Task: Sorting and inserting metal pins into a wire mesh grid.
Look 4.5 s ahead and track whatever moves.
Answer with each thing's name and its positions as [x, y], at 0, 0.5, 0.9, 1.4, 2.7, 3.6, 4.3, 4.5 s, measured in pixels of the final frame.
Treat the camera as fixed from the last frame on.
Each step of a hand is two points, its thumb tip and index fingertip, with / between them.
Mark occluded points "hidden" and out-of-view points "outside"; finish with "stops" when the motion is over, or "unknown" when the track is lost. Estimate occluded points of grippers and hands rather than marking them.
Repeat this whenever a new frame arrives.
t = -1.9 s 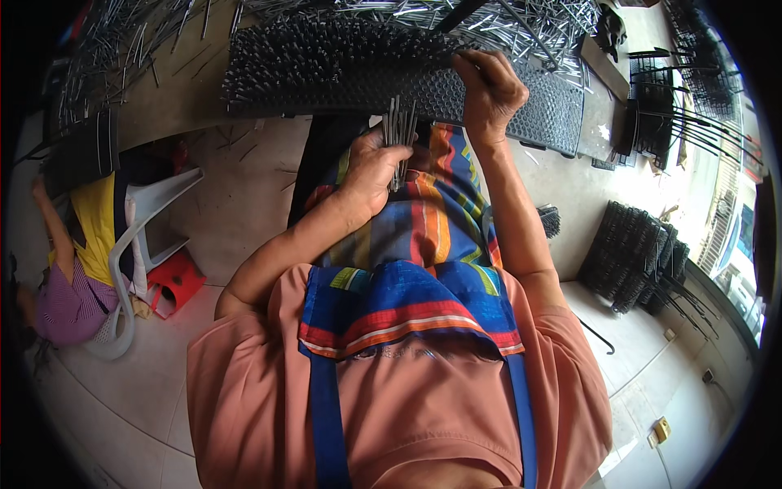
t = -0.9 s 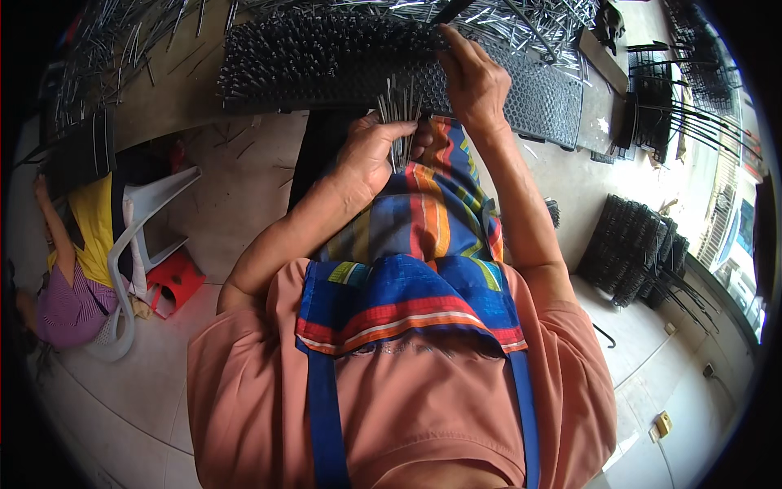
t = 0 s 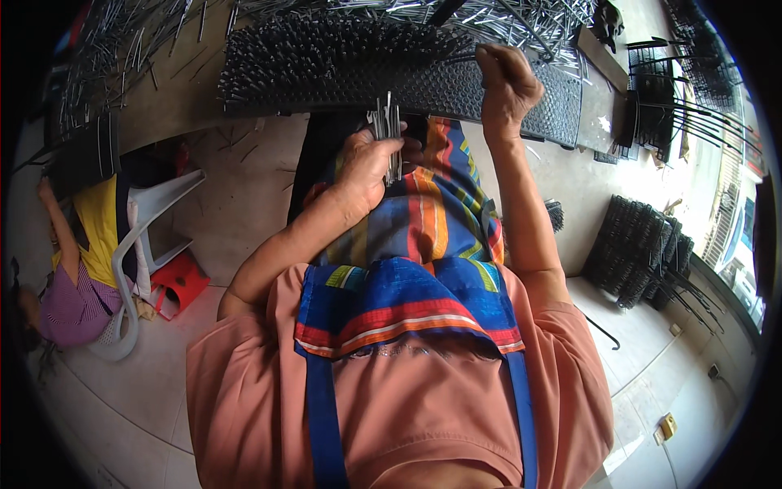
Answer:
bundle of thin metal pins: [389, 136] [387, 133] [387, 132] [390, 131] [358, 133] [364, 130] stops
single thin metal pin: [463, 57] [454, 59] [452, 60] [446, 61] hidden hidden hidden hidden
left hand: [403, 140]/[408, 129] [401, 140]/[406, 127] [402, 139]/[404, 127] [405, 135]/[404, 126] [370, 138]/[376, 123] [377, 130]/[383, 119] stops
right hand: [479, 53]/[483, 49] [473, 51]/[472, 49] [472, 53]/[471, 50] [461, 55]/[463, 46] [389, 52]/[392, 45] [383, 78]/[381, 67] [380, 59]/[379, 49] [372, 49]/[376, 37]

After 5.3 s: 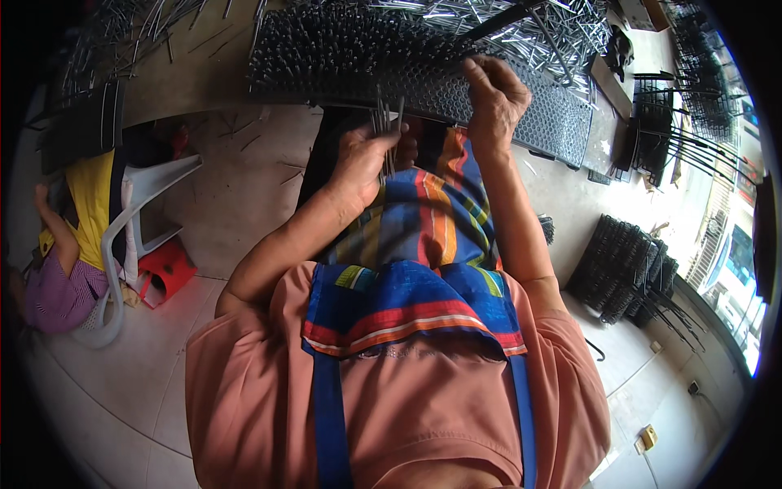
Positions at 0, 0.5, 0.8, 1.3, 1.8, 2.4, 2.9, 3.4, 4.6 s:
bundle of thin metal pins: [387, 134] [403, 138] [397, 133] [407, 133] [404, 133] [400, 134] [406, 130] [409, 133] hidden
left hand: [401, 133]/[409, 129] [412, 143]/[421, 135] [409, 139]/[415, 130] [418, 133]/[426, 128] [415, 137]/[424, 127] [414, 135]/[419, 126] [421, 128]/[428, 118] [422, 134]/[430, 128] unknown
right hand: [459, 65]/[461, 65] [436, 62]/[438, 54] [435, 56]/[438, 48] [422, 111]/[423, 112] [470, 61]/[475, 58] [449, 65]/[454, 61] [438, 93]/[441, 90] [493, 68]/[498, 65] [492, 69]/[497, 65]

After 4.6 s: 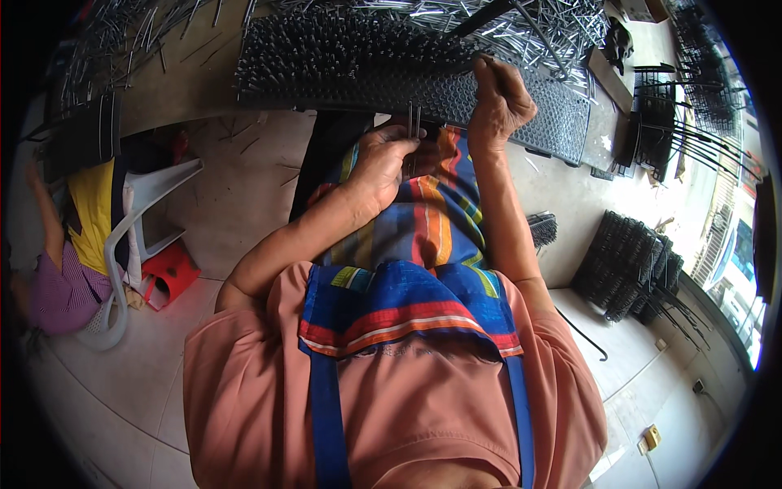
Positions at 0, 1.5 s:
right hand: [480, 65]/[485, 62] [450, 76]/[451, 58]

